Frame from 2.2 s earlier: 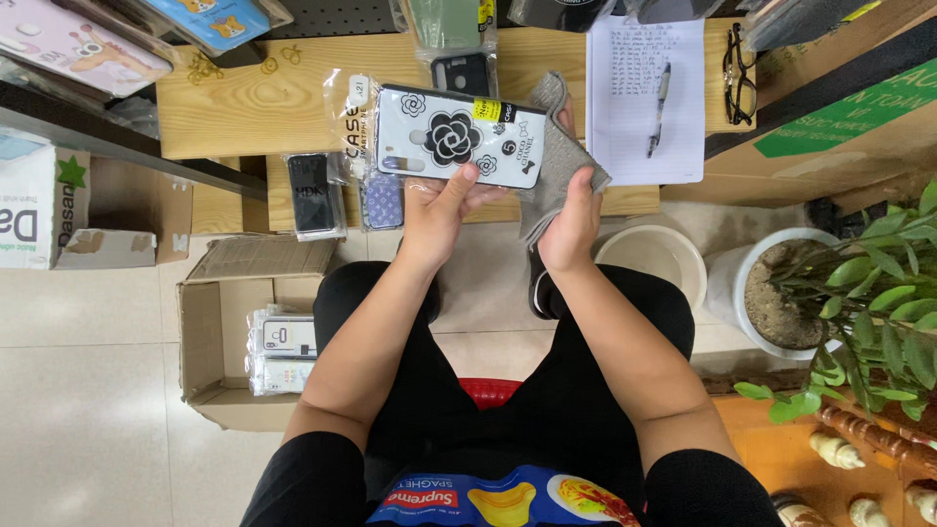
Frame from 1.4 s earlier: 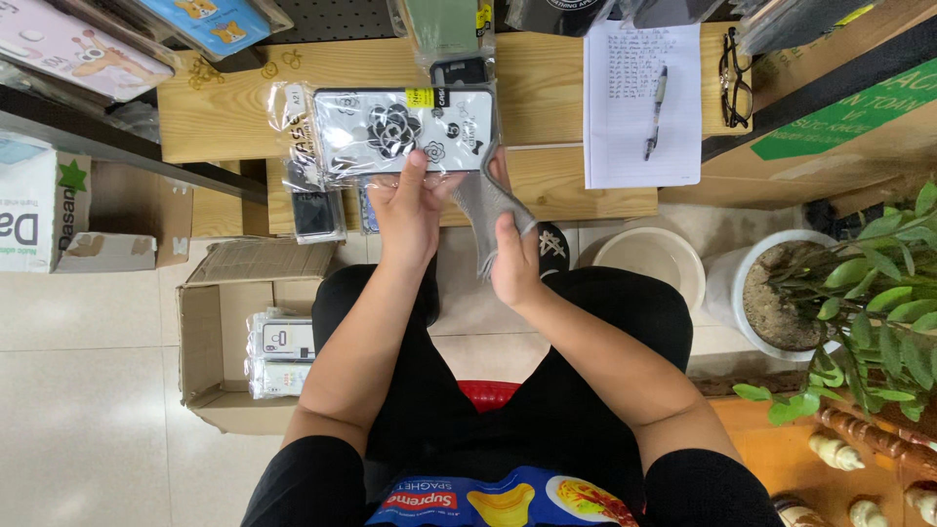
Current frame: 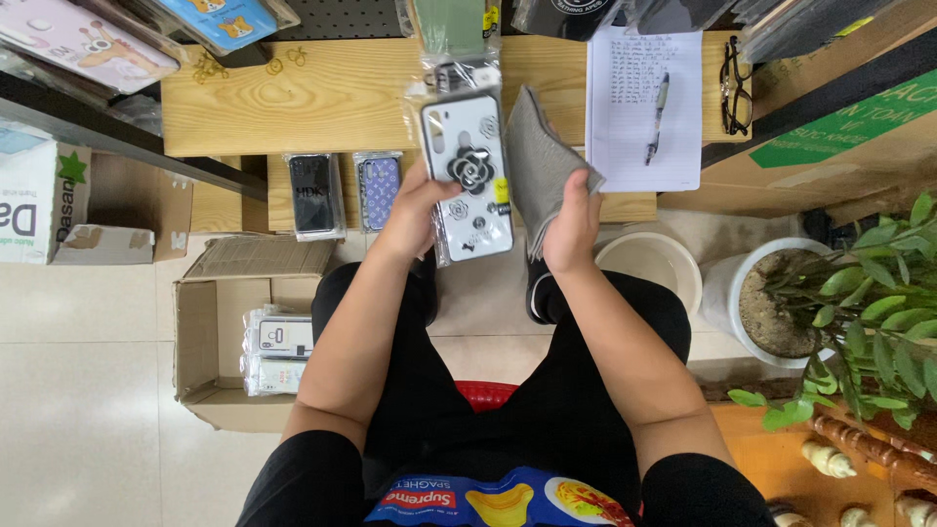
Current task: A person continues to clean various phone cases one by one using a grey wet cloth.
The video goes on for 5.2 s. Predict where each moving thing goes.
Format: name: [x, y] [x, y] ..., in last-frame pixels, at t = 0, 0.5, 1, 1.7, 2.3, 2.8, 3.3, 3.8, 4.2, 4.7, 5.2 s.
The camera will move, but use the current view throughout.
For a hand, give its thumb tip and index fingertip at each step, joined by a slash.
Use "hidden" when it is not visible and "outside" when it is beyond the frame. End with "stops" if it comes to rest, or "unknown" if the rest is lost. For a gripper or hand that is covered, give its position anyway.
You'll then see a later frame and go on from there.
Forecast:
white flower-print phone case in plastic sleeve: [468, 173] [483, 187] [475, 168] [473, 176] [385, 129] [442, 167] [393, 163] [466, 180] [485, 190] [412, 152] [483, 196]
grey cloth: [542, 164] [525, 163] [484, 183] [489, 178] [440, 221] [491, 196] [426, 255] [481, 228] [532, 183] [441, 254] [504, 216]
left hand: [459, 196]/[472, 152] [472, 209]/[478, 160] [457, 173]/[484, 150] [433, 161]/[479, 151] [330, 124]/[378, 82] [421, 143]/[452, 124] [363, 128]/[369, 107] [453, 167]/[445, 120] [474, 173]/[469, 125] [395, 144]/[382, 106] [480, 187]/[472, 133]
right hand: [575, 173]/[575, 168] [531, 192]/[512, 139] [491, 258]/[462, 189] [457, 242]/[438, 189] [457, 268]/[425, 240] [518, 234]/[483, 183] [434, 299]/[412, 244] [495, 250]/[466, 192] [570, 195]/[540, 152] [452, 279]/[427, 234] [519, 237]/[492, 175]

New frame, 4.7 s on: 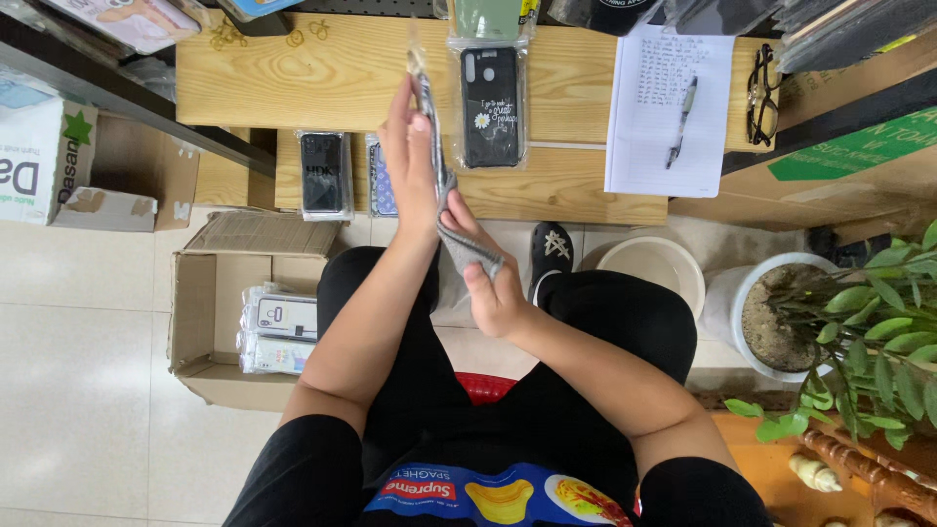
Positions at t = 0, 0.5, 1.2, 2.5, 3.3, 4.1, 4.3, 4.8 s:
white flower-print phone case in plastic sleeve: [435, 139] [506, 190] [502, 193] [508, 204] [501, 199] [510, 190] [509, 194] [515, 209]
grey cloth: [460, 246] [528, 212] [587, 171] [557, 157] [523, 210] [516, 190] [505, 202] [542, 181]
left hand: [419, 130]/[407, 89] [502, 180]/[500, 125] [509, 186]/[516, 157] [514, 195]/[522, 134] [487, 196]/[517, 133] [511, 204]/[526, 142] [506, 199]/[519, 131] [512, 213]/[531, 138]
right hand: [470, 273]/[446, 224] [542, 234]/[517, 169] [644, 186]/[640, 157] [565, 202]/[541, 142] [543, 228]/[512, 176] [487, 274]/[464, 201] [528, 275]/[473, 210] [539, 200]/[538, 138]

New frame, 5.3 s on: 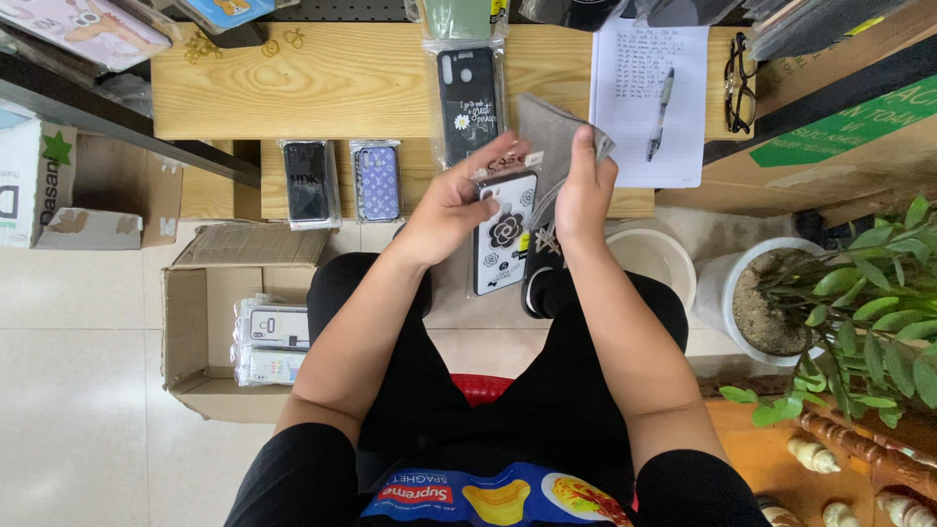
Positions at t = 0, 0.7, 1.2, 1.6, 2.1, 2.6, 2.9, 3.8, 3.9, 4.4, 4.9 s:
white flower-print phone case in plastic sleeve: [505, 227] [495, 215] [489, 206] [486, 213] [489, 188] [480, 197] [489, 205] [494, 190] [507, 202] [495, 192] [503, 180]
grey cloth: [553, 151] [501, 172] [547, 183] [510, 177] [493, 198] [546, 180] [524, 162] [560, 180] [549, 151] [499, 177] [506, 209]
left hand: [495, 213]/[513, 143] [507, 220]/[512, 167] [482, 185]/[486, 117] [485, 197]/[493, 124] [489, 187]/[486, 120] [482, 186]/[484, 141] [499, 207]/[512, 172] [488, 190]/[483, 122] [499, 194]/[497, 123] [520, 204]/[526, 149] [495, 173]/[508, 144]
right hand: [584, 133]/[558, 139] [477, 259]/[455, 182] [568, 187]/[532, 140] [510, 211]/[491, 161] [507, 240]/[475, 186] [560, 219]/[524, 157] [490, 225]/[476, 161] [558, 210]/[514, 153] [563, 192]/[536, 133] [478, 250]/[454, 190] [537, 268]/[533, 228]

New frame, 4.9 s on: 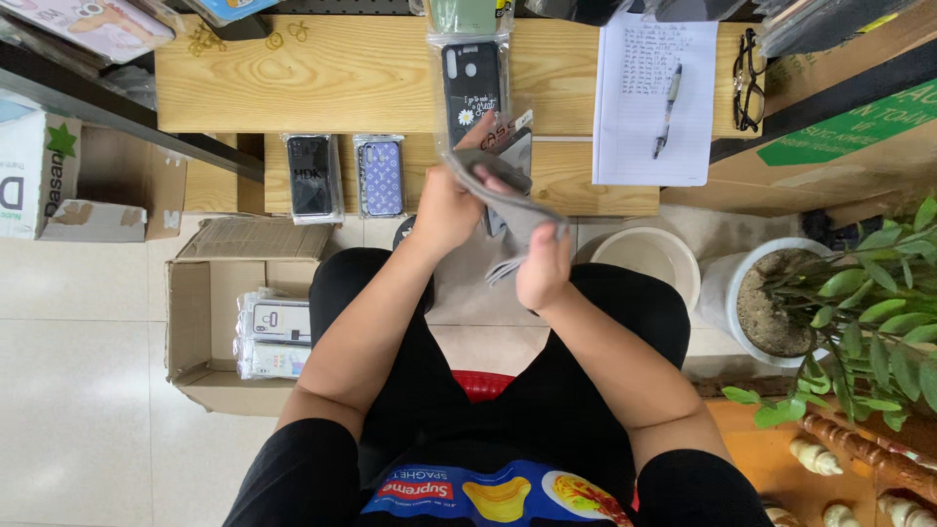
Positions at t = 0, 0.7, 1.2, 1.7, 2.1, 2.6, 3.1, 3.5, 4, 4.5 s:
white flower-print phone case in plastic sleeve: [505, 179] [504, 178] [510, 194] [499, 189] [494, 181] [498, 178] [496, 178] [496, 182] [456, 169] [401, 129]
grey cloth: [508, 208] [502, 209] [520, 191] [502, 212] [543, 167] [509, 184] [559, 171] [541, 165] [507, 180] [495, 197]
left hand: [498, 172]/[511, 143] [498, 187]/[486, 205] [503, 193]/[511, 136] [489, 185]/[491, 120] [500, 164]/[495, 137] [495, 175]/[501, 174] [487, 170]/[485, 143] [490, 174]/[486, 146] [420, 128]/[417, 117] [349, 101]/[348, 85]
right hand: [539, 268]/[536, 227] [518, 240]/[470, 192] [539, 217]/[506, 156] [493, 232]/[479, 187] [565, 203]/[526, 157] [517, 232]/[482, 183] [590, 181]/[550, 142] [559, 172]/[529, 157] [505, 189]/[498, 226] [502, 185]/[490, 196]

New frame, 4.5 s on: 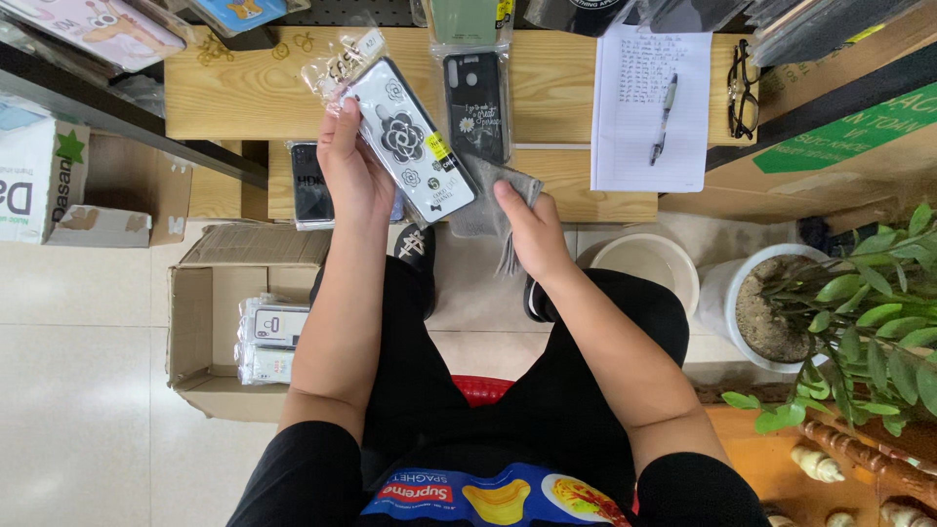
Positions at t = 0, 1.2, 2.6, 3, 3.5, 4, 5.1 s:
white flower-print phone case in plastic sleeve: [404, 136] [449, 123] [452, 121] [532, 140] [559, 200] [484, 157] [511, 177]
grey cloth: [495, 202] [458, 201] [464, 194] [523, 164] [597, 138] [581, 137] [586, 144]
left hand: [353, 110]/[353, 94] [401, 141]/[479, 130] [420, 160]/[478, 141] [492, 192]/[524, 166] [541, 238]/[567, 194] [483, 188]/[480, 143] [507, 190]/[510, 174]
right hand: [503, 191]/[491, 201] [428, 277]/[412, 221] [428, 269]/[422, 204] [500, 215]/[515, 144] [610, 150]/[617, 88] [619, 145]/[589, 131] [607, 140]/[581, 122]

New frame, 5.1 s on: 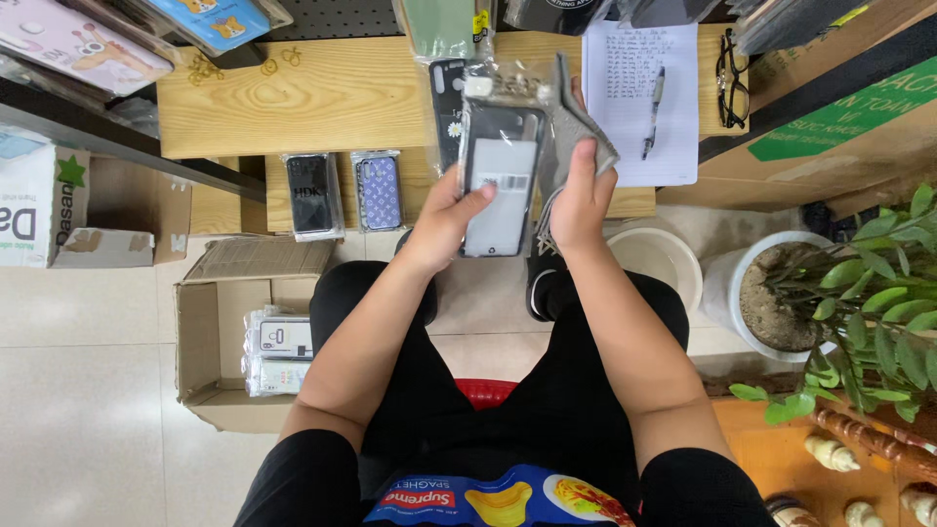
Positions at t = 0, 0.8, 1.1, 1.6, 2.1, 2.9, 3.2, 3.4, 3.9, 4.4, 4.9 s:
white flower-print phone case in plastic sleeve: [499, 176] [484, 159] [501, 176] [427, 132] [490, 153] [481, 185] [481, 206] [477, 193] [479, 206] [468, 188] [469, 209]
grey cloth: [571, 139] [528, 170] [554, 147] [519, 150] [480, 179] [472, 198] [499, 171] [490, 187] [519, 169] [542, 144] [492, 161]
left hand: [495, 190]/[498, 173] [478, 177]/[478, 163] [496, 198]/[506, 169] [386, 134]/[426, 111] [461, 164]/[503, 145] [487, 203]/[501, 180] [480, 203]/[494, 183] [489, 206]/[511, 193] [484, 208]/[492, 165] [470, 196]/[485, 146] [476, 213]/[476, 159]
right hand: [590, 134]/[565, 117] [510, 193]/[523, 133] [539, 170]/[556, 113] [519, 205]/[505, 144] [451, 244]/[449, 174] [454, 267]/[430, 211] [502, 208]/[485, 161] [466, 245]/[448, 192] [523, 192]/[499, 157] [546, 170]/[526, 134] [489, 209]/[480, 162]

